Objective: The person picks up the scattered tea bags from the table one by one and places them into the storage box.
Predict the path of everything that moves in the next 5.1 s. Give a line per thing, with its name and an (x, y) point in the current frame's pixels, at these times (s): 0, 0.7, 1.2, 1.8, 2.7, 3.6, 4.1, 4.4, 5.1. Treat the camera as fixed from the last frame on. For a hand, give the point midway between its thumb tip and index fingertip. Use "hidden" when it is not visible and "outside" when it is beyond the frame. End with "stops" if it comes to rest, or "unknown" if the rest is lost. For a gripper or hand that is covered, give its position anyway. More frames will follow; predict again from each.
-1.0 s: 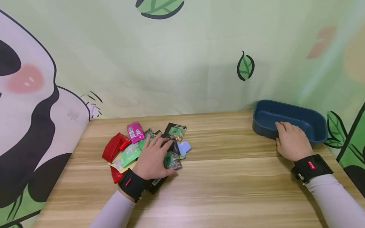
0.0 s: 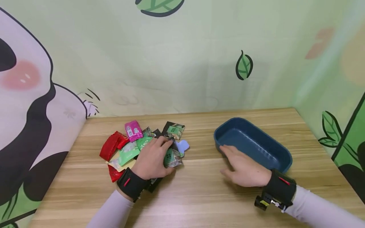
dark blue storage box: (253, 146) (225, 168) (217, 173) (206, 171) stops
black tea bag with green label: (172, 158) (172, 153) (185, 153) (207, 149) (208, 147) (208, 161) stops
pink tea packet: (133, 130) (133, 130) (133, 130) (133, 130) (133, 130) (133, 130) (133, 130) (137, 135) (145, 124)
left hand: (173, 151) (172, 148) (185, 148) (205, 145) (207, 143) (184, 134) (149, 120) (142, 123) (147, 122)
right hand: (216, 153) (233, 142) (226, 160) (217, 153) stops

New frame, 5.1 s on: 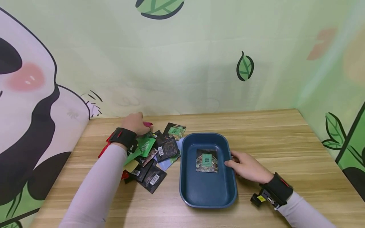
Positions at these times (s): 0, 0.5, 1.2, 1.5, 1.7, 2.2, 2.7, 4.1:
pink tea packet: (146, 125) (177, 118) (206, 134) (203, 153) stops
red foil tea packet: (104, 151) (104, 151) (104, 151) (104, 151) (104, 151) (104, 151) (104, 151) (144, 142)
left hand: (148, 123) (176, 118) (205, 133) (202, 136) (191, 134) (151, 135) (123, 139) (146, 143)

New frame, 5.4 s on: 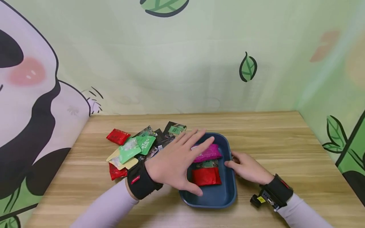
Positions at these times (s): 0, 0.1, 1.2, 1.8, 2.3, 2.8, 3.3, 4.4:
red foil tea packet with gold print: (118, 137) (118, 137) (120, 137) (120, 136) (154, 140) (198, 169) (209, 194) (209, 194)
left hand: (204, 160) (198, 156) (127, 132) (124, 135) (155, 140) (193, 164) (211, 181) (142, 137)

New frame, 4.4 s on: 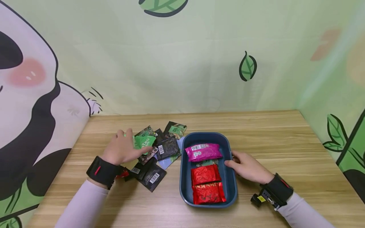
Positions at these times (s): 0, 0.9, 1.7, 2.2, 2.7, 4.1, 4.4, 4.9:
light green bottle-shaped tea pouch: (133, 141) (129, 144) (158, 136) (206, 158) (208, 177) stops
green LeTea pouch: (145, 142) (145, 142) (145, 142) (145, 142) (145, 142) (143, 144) (144, 144) (157, 138)
left hand: (142, 137) (133, 148) (155, 138) (197, 156) (210, 167) (148, 142) (148, 143) (158, 137)

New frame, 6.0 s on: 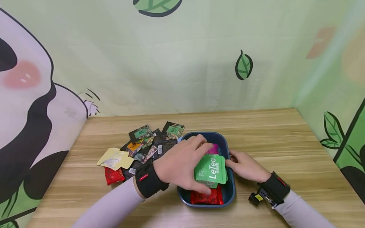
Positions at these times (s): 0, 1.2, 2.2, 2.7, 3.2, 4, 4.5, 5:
black tea bag with green label: (141, 134) (141, 134) (143, 133) (166, 137) (193, 165) (201, 189) stops
left hand: (209, 164) (154, 128) (147, 131) (168, 135) (195, 160) unknown

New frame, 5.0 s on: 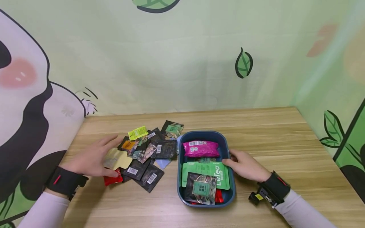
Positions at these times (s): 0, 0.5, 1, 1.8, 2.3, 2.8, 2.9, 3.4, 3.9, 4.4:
pale yellow bottle-shaped tea pouch: (117, 159) (117, 155) (125, 150) (128, 145) (176, 144) (208, 153) (203, 164) stops
left hand: (125, 152) (121, 156) (123, 153) (126, 146) (167, 145) (200, 149) (200, 150) (169, 141) (147, 131) (143, 127)

